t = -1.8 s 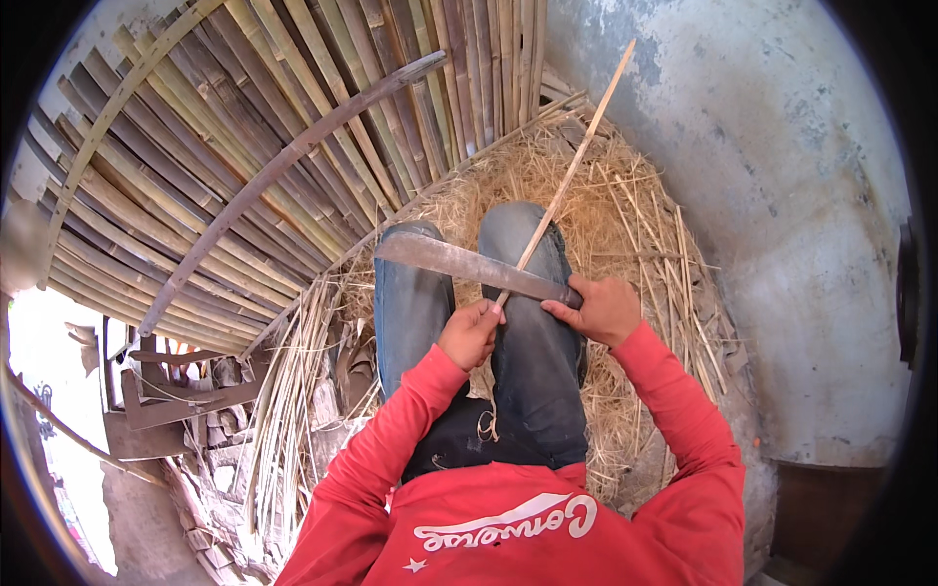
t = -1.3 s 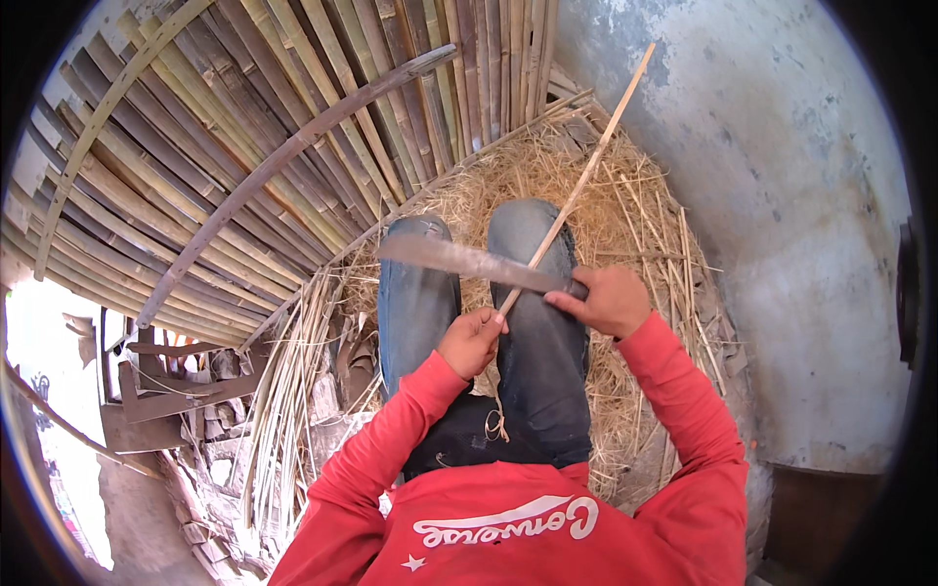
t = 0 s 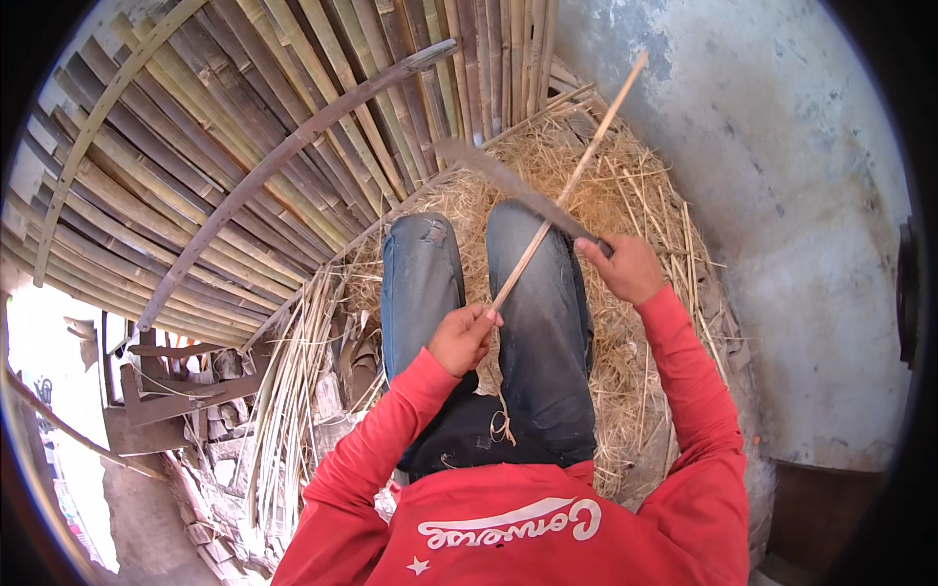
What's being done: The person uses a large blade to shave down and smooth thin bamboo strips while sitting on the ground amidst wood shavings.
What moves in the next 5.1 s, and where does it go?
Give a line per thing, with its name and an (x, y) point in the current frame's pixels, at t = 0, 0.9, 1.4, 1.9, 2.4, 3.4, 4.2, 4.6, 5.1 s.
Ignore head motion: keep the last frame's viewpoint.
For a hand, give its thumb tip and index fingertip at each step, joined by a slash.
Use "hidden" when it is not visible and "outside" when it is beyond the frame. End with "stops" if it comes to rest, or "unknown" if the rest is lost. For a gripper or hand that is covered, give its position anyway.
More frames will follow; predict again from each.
large machete with dark handle: (535, 202) (590, 168) (575, 183) (573, 193) (535, 215) (496, 243) (496, 248) (497, 251) (505, 255)
thin bamboo strip: (538, 237) (530, 246) (524, 252) (521, 249) (522, 247) (526, 244) stops
left hand: (493, 308)/(501, 322) (462, 346)/(468, 362) (441, 363)/(447, 377) (433, 360)/(438, 378) (448, 341)/(449, 324) (514, 260)/(514, 268) (514, 259)/(512, 279) (510, 263)/(507, 290) (508, 266)/(507, 287)
right hand: (570, 259)/(599, 264) (606, 226)/(622, 243) (601, 239)/(625, 256) (591, 261)/(597, 267) (573, 273)/(588, 270) (545, 287)/(572, 278) (541, 287)/(571, 294) (535, 293)/(568, 292) (537, 295)/(573, 288)

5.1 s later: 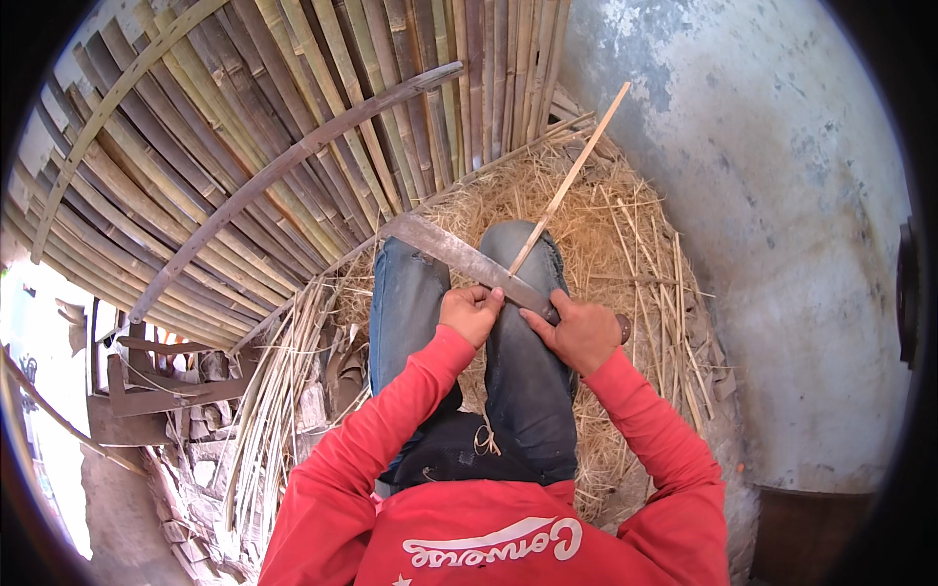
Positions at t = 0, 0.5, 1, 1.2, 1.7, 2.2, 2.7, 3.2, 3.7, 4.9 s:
large machete with dark handle: (497, 277) (493, 274) (491, 273) (491, 274) (497, 276) (498, 278) (490, 272) (500, 274) (509, 248) (546, 228)
thin bamboo strip: (519, 261) (516, 258) (517, 262) (516, 263) (517, 254) (512, 255) (510, 256) (509, 256) (505, 267) (520, 287)
left hand: (499, 288)/(497, 309) (496, 281)/(507, 307) (504, 283)/(489, 308) (503, 285)/(488, 310) (493, 275)/(499, 304) (498, 277)/(493, 305) (492, 271)/(496, 302) (498, 276)/(493, 300) (459, 329)/(469, 336) (437, 371)/(440, 385)
right hand: (526, 318)/(561, 313) (530, 316)/(562, 312) (526, 315)/(560, 315) (525, 316)/(559, 314) (527, 315)/(560, 308) (525, 314)/(560, 308) (526, 312)/(560, 306) (525, 312)/(562, 308) (542, 290)/(572, 291) (566, 274)/(583, 279)

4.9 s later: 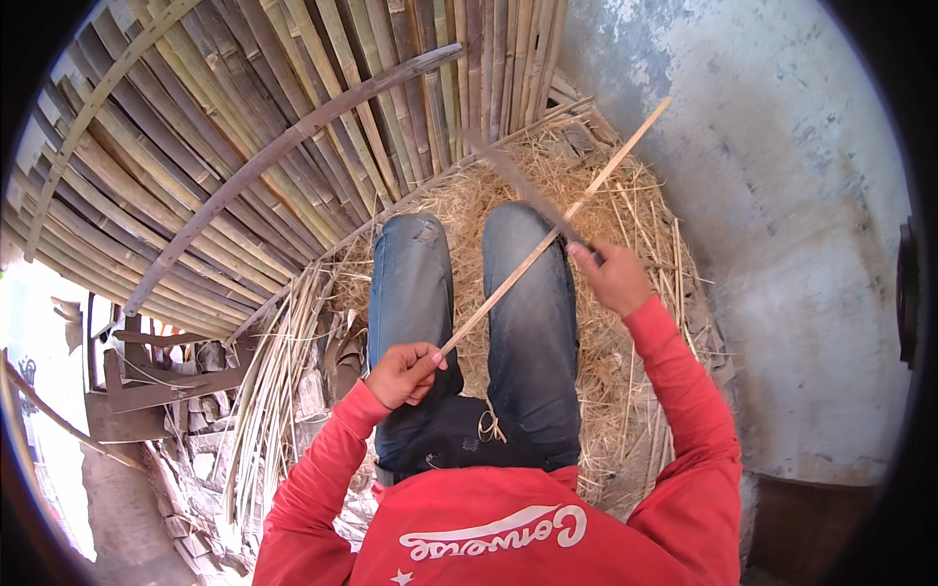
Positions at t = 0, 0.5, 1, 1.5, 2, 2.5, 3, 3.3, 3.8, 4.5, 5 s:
large machete with dark handle: (547, 209) (491, 258) (525, 226) (560, 203) (495, 243) (610, 166) (577, 199) (581, 208) (556, 209) (554, 216) (537, 229)
thin bamboo strip: (520, 270) (520, 263) (519, 270) (523, 266) (510, 264) (504, 270) (507, 261) stops
left hand: (437, 355)/(440, 369) (432, 354)/(435, 371) (427, 365)/(431, 382) (424, 372)/(427, 387) (418, 368)/(422, 384) (402, 379)/(405, 394) (428, 351)/(433, 370) (428, 342)/(431, 363) (428, 341)/(428, 362) stops
right hand: (567, 256)/(584, 261) (538, 281)/(566, 277) (558, 266)/(581, 266) (571, 246)/(589, 257) (550, 263)/(575, 261) (601, 208)/(610, 219) (590, 247)/(591, 270) (592, 239)/(585, 255) (578, 221)/(580, 255) (570, 237)/(575, 272) (561, 246)/(569, 280)

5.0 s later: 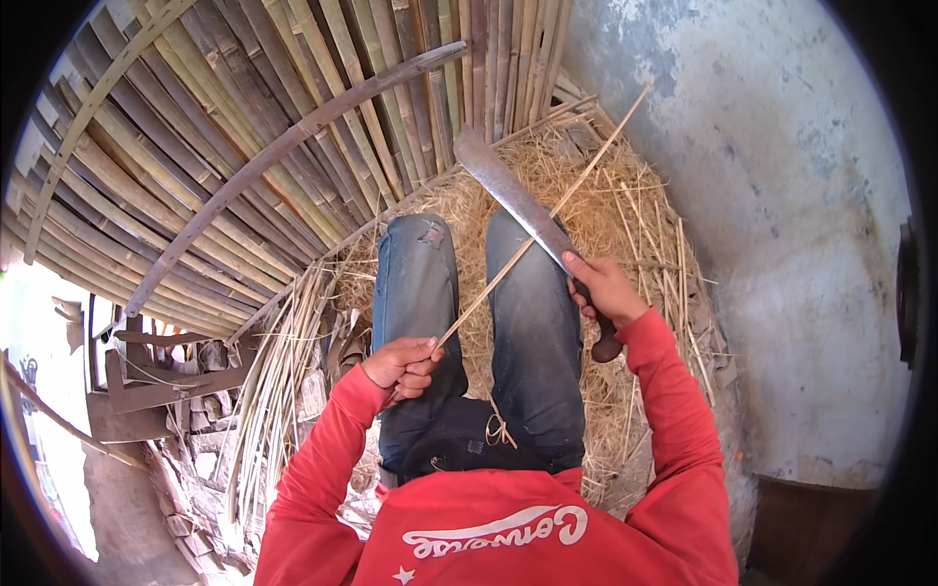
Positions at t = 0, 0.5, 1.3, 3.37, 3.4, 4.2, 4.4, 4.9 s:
large machete with dark handle: (547, 231) (559, 227) (561, 224) (515, 266) (509, 273) (579, 216) (570, 218) (622, 209)
thin bamboo strip: (516, 256) (519, 252) (519, 254) (527, 243) (525, 242) (245, 212) (304, 270) (366, 300)
left hand: (434, 338)/(432, 359) (444, 327)/(441, 349) (447, 329)/(445, 350) (456, 316)/(458, 338) (455, 316)/(457, 337) (327, 255)/(350, 243) (370, 261)/(382, 248) (487, 274)/(497, 266)
right hand: (571, 249)/(579, 283) (575, 249)/(582, 284) (579, 245)/(585, 280) (551, 283)/(564, 317) (548, 291)/(563, 324) (571, 280)/(576, 285) (562, 289)/(571, 293) (567, 248)/(583, 252)

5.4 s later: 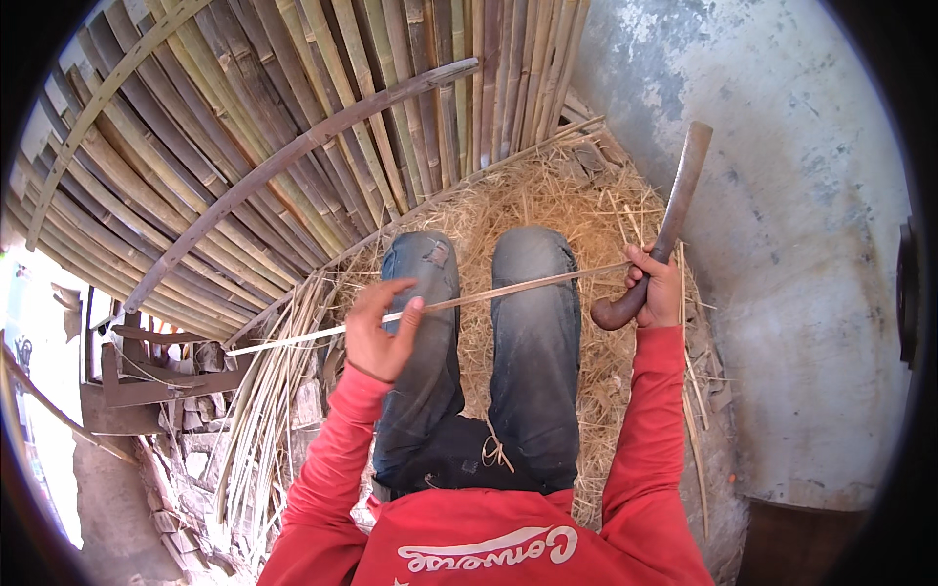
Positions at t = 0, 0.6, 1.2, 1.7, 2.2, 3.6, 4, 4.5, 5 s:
large machete with dark handle: (671, 226) (632, 212) (507, 281) (524, 256) (494, 283) (511, 274) (516, 269) (576, 221) (515, 259)
thin bamboo strip: (437, 306) (431, 302) (483, 320) (487, 318) (475, 325) (462, 344) (459, 348) (443, 356) (447, 349)
left hand: (417, 306)/(410, 284) (410, 333)/(406, 320) (482, 329)/(487, 315) (485, 329)/(486, 310) (468, 342)/(470, 322) (436, 377)/(449, 371) (429, 383)/(443, 379) (410, 391)/(424, 387) (434, 368)/(444, 361)
right hand: (633, 246)/(646, 247) (624, 268)/(628, 258) (549, 330)/(580, 322) (562, 293)/(591, 299) (543, 315)/(576, 314) (560, 307)/(587, 309) (565, 303)/(593, 306) (596, 267)/(615, 282) (554, 304)/(584, 313)

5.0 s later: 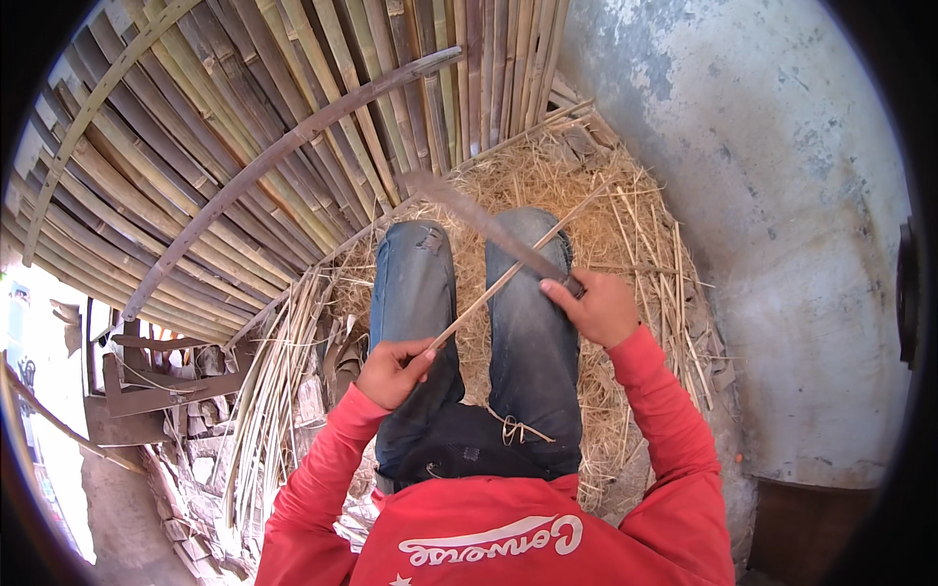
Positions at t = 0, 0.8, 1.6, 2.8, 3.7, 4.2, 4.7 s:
large machete with dark handle: (509, 242) (648, 181) (520, 258) (494, 267) (607, 171) (491, 265) (482, 288)
thin bamboo strip: (444, 335) (432, 338) (467, 324) (451, 333) (436, 343) (449, 329) (460, 327)
left hand: (432, 355)/(442, 348) (395, 380)/(398, 364) (460, 343)/(459, 325) (441, 360)/(442, 346) (426, 366)/(429, 355) (436, 352)/(439, 335) (454, 349)/(456, 330)
right hand: (550, 285)/(581, 294) (644, 226)/(653, 248) (553, 303)/(587, 309) (558, 297)/(588, 293) (616, 221)/(627, 244) (550, 294)/(584, 291) (546, 314)/(578, 314)

